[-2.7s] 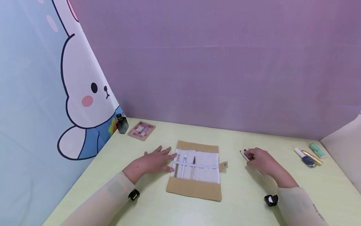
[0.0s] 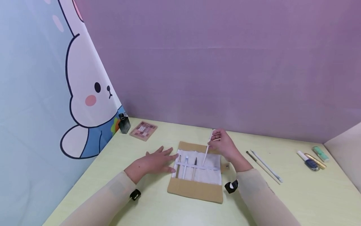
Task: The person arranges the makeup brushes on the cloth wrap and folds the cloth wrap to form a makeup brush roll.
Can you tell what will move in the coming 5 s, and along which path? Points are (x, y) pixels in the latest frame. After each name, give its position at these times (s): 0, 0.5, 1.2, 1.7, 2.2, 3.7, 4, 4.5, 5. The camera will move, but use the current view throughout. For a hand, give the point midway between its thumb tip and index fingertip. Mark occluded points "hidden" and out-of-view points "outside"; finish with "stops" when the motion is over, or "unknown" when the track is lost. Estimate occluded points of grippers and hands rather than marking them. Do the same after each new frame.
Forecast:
slim white makeup brush: (208, 148) (206, 151) (204, 159) (202, 167) stops
right hand: (209, 140) (207, 140) (203, 148) (201, 155) (201, 155) (236, 143) (245, 145) (253, 151) (253, 155)

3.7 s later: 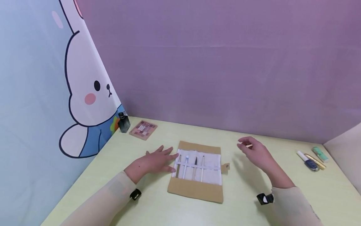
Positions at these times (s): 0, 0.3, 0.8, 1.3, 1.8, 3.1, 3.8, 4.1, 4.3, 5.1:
beige makeup brush with dark tip: (263, 168) (263, 168) (263, 168) (263, 168) (261, 167) (255, 165) (240, 154) (232, 152) (226, 151) (216, 148)
right hand: (237, 143) (246, 145) (253, 151) (253, 155) (253, 161) (248, 158) (237, 144) (230, 142) (225, 141) (219, 138)

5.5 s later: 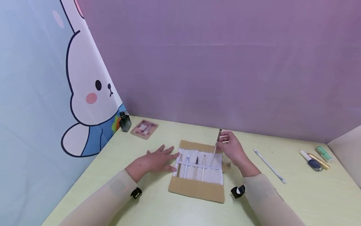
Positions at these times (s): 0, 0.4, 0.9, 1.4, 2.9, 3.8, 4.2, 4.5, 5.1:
beige makeup brush with dark tip: (215, 148) (213, 153) (212, 160) (211, 168) stops
right hand: (217, 140) (214, 143) (211, 150) (211, 152) (234, 144) (259, 152) (260, 155) (259, 156) (256, 155)

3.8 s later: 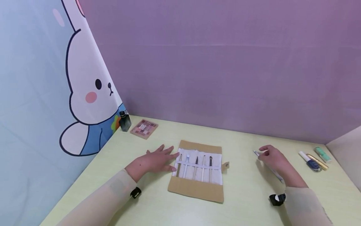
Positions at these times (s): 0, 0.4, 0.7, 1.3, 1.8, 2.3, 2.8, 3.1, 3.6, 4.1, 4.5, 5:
pale blue makeup brush: (269, 167) (269, 167) (269, 167) (263, 166) (257, 164) (248, 157) (232, 147) (226, 145) (222, 147) (220, 151) (219, 156) (217, 163)
right hand: (259, 152) (260, 155) (259, 156) (256, 155) (251, 151) (244, 145) (232, 137) (228, 136) (224, 138) (221, 140) (219, 144) (215, 152)

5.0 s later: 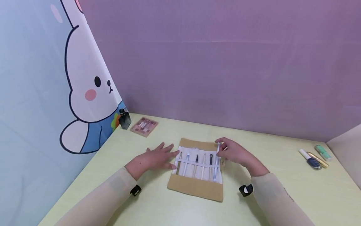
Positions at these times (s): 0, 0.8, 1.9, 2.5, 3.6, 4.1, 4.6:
tan cloth brush wrap with white lining: (197, 169) (197, 169) (197, 169) (197, 169) (204, 165) (206, 163) (206, 162)
slim white makeup brush: (203, 166) (203, 166) (203, 166) hidden (207, 160) stops
beige makeup brush with dark tip: (210, 167) (210, 167) (210, 167) hidden (214, 161) (214, 157) (213, 156)
pale blue makeup brush: (217, 161) (216, 168) (216, 169) hidden (220, 161) (219, 157) (217, 155)
right hand: (215, 150) (214, 159) (212, 154) (202, 164) (193, 180) (193, 192) (195, 191)

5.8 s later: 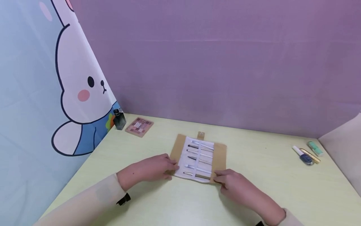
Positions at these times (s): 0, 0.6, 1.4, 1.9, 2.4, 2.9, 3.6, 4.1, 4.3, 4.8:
beige makeup brush with dark tip: (200, 149) (199, 149) (199, 150) (198, 155) stops
pale blue makeup brush: (202, 145) (201, 146) (201, 146) (200, 151) stops
left hand: (174, 173) (172, 178) (171, 174) (172, 165) (173, 156) (176, 156) (175, 159) (179, 165) (180, 168) (178, 170)
right hand: (216, 184) (218, 186) (219, 178) (220, 173) (219, 166) (219, 165) (218, 166) (216, 166) (215, 170) (215, 174)

